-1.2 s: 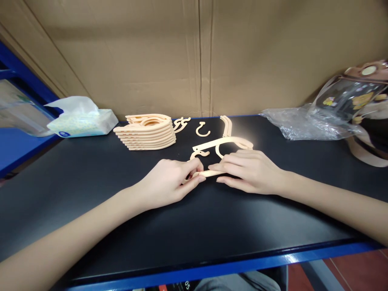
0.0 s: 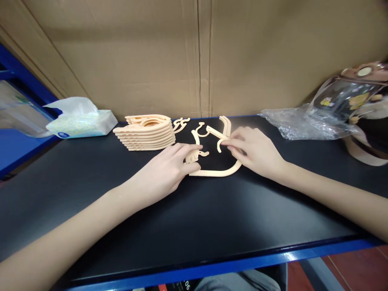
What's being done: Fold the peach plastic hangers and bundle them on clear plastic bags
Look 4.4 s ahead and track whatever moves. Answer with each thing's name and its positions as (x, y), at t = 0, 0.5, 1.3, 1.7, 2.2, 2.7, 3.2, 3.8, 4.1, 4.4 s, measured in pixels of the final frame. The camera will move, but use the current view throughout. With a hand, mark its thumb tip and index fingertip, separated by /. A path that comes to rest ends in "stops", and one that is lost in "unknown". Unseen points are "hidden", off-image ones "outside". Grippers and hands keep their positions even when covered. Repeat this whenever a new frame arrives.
peach folding hanger: (221, 158) (221, 159) (224, 161) (223, 161) (217, 163) (216, 165) (211, 171) (192, 166) (191, 168) (190, 169)
peach hanger end piece: (195, 157) (195, 157) (195, 157) (195, 157) (195, 157) hidden hidden hidden (224, 158) (223, 165)
left hand: (188, 168)/(196, 173) (181, 169)/(195, 177) (201, 185)/(206, 180) (202, 183)/(205, 184) (200, 174)/(203, 167) (197, 166)/(193, 164) (197, 161)/(193, 157) (190, 162)/(194, 150) (189, 163)/(196, 156) (190, 161)/(194, 160)
right hand: (231, 147)/(222, 145) (231, 145)/(226, 143) (232, 145)/(227, 146) (230, 148)/(227, 148) (227, 155)/(223, 158) (225, 160)/(219, 162) (219, 172)/(207, 162) (219, 170)/(208, 155) (229, 159)/(220, 150) (225, 168)/(218, 165)

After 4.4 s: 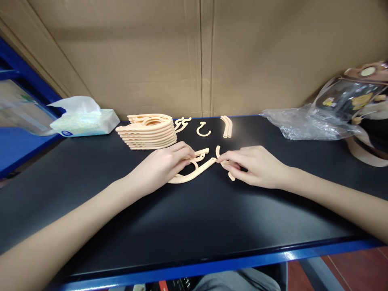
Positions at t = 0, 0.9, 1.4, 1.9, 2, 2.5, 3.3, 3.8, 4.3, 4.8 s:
peach folding hanger: (191, 168) (193, 168) (194, 170) (198, 166) (198, 166) (199, 165) (199, 166) stops
peach hanger end piece: (224, 164) (225, 165) (233, 168) (230, 159) (228, 159) (229, 161) (228, 165) (227, 167) (226, 168) (229, 165)
left hand: (191, 160)/(195, 159) (193, 164)/(198, 161) (205, 186)/(200, 182) (204, 178)/(200, 179) (204, 177)/(201, 178) (205, 175)/(203, 176) (205, 178)/(203, 183) (206, 180)/(207, 183) (205, 180)/(206, 184) (206, 179)/(203, 183)
right hand: (226, 167)/(219, 165) (236, 168)/(227, 166) (234, 174)/(238, 175) (228, 160)/(229, 164) (226, 162)/(224, 164) (222, 167)/(224, 173) (223, 169)/(229, 171) (223, 172)/(230, 171) (224, 171)/(232, 169) (221, 170)/(229, 172)

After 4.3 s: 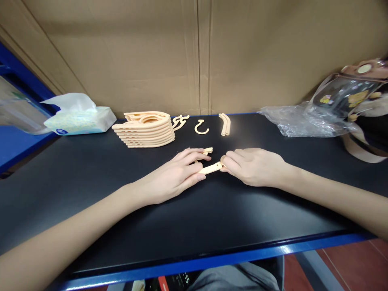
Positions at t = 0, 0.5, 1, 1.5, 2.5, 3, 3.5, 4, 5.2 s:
peach hanger end piece: (224, 165) (227, 162) (228, 160) (228, 162) (225, 167) (229, 167) (222, 161) (214, 166) (214, 163)
left hand: (203, 177)/(204, 181) (204, 176)/(201, 180) (205, 175)/(201, 180) (205, 175)/(200, 181) (206, 177)/(209, 180) (206, 177)/(207, 181) (195, 166)/(203, 162) (196, 160)/(200, 148) (191, 156)/(204, 153)
right hand: (222, 168)/(230, 167) (219, 167)/(227, 169) (216, 164)/(228, 171) (216, 165)/(230, 173) (221, 170)/(230, 168) (221, 172)/(225, 167) (233, 172)/(227, 179) (219, 186)/(211, 172) (226, 155)/(215, 157)

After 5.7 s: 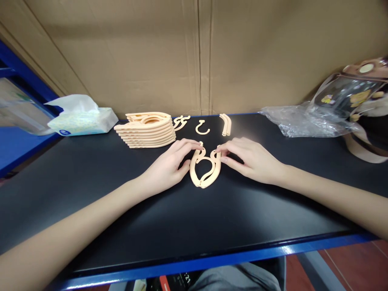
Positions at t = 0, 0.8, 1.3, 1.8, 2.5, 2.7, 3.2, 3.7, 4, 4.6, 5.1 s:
peach folding hanger: (205, 167) (211, 166) (206, 168) (200, 165) (146, 107) (142, 111) (146, 113) stops
peach hanger end piece: (213, 164) (209, 156) (205, 159) (199, 155) hidden hidden hidden hidden hidden hidden hidden
left hand: (189, 161)/(204, 151) (206, 184)/(209, 145) (208, 190)/(211, 149) (202, 182)/(204, 145) (146, 118)/(144, 85) (142, 119)/(142, 90) (145, 122)/(144, 97) (146, 123)/(145, 98) (148, 123)/(147, 99) (147, 122)/(147, 100) (149, 101)/(156, 91)
right hand: (221, 160)/(217, 157) (218, 187)/(210, 153) (220, 169)/(211, 147) (226, 145)/(217, 144) (219, 173)/(209, 156) stops

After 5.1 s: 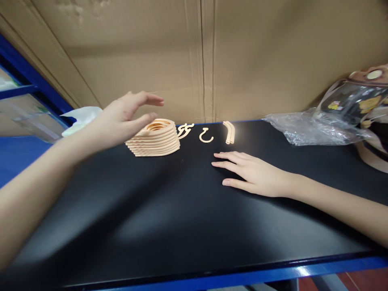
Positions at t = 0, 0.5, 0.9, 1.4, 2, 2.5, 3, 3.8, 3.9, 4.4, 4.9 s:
peach hanger hook: (205, 136) (205, 136) (205, 136) (208, 135) (212, 169) (201, 169) (208, 171) (226, 166) (225, 163) (224, 161) (230, 142)
peach curved hanger arm: (229, 132) (229, 132) (229, 132) (229, 132) (238, 139) (236, 154) (230, 153) (230, 153) (230, 153) (229, 154) (235, 165)
peach curved hanger arm: (233, 131) (233, 131) (233, 131) (233, 131) (242, 136) (237, 151) (231, 150) (236, 152) stops
peach hanger end piece: (186, 133) hidden hidden hidden (208, 155) (196, 158) (194, 158) (189, 159) (190, 159) (192, 155) (192, 156)
peach hanger end piece: (182, 129) (182, 129) (182, 129) (184, 128) (202, 147) (194, 152) (193, 152) (191, 152) (192, 152) stops
left hand: (156, 114)/(162, 103) (213, 154)/(211, 139) (212, 145)/(205, 131) (215, 138)/(200, 132) (218, 170)/(212, 155) (198, 171)/(201, 161) (187, 161)/(186, 163) (184, 161)/(184, 160) (185, 161)/(186, 158) (188, 159)/(191, 157) (204, 172)/(205, 167)
right hand: (224, 184)/(213, 165) (224, 184)/(213, 165) (224, 183)/(214, 165) (228, 152)/(226, 142) (241, 147)/(242, 143) (242, 160)/(230, 149) (225, 177)/(216, 166) (234, 167)/(237, 171) (234, 166)/(238, 171) (230, 166)/(231, 169) (236, 150)/(234, 154)

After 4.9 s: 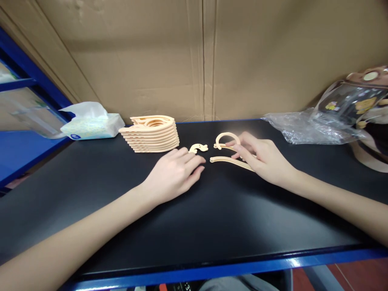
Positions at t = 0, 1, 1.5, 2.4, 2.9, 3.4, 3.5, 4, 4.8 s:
peach hanger hook: (229, 138) (221, 153) (225, 155) (228, 153) (228, 156) (226, 157) stops
peach curved hanger arm: (233, 162) (205, 192) (197, 176) (189, 176) (194, 178) stops
left hand: (203, 168)/(203, 163) (214, 196)/(216, 172) (200, 179)/(199, 180) (210, 179)/(202, 182) (215, 185)/(209, 181) (215, 186)/(209, 184) (215, 186)/(209, 184) (215, 184)/(208, 183) (215, 184)/(206, 182)
right hand: (234, 147)/(232, 151) (226, 159)/(229, 164) (225, 165)/(227, 161) (227, 159)/(227, 153) (226, 163)/(225, 155) (224, 166)/(226, 159) (224, 167)/(227, 160) (223, 165)/(223, 154) (224, 165)/(217, 145)

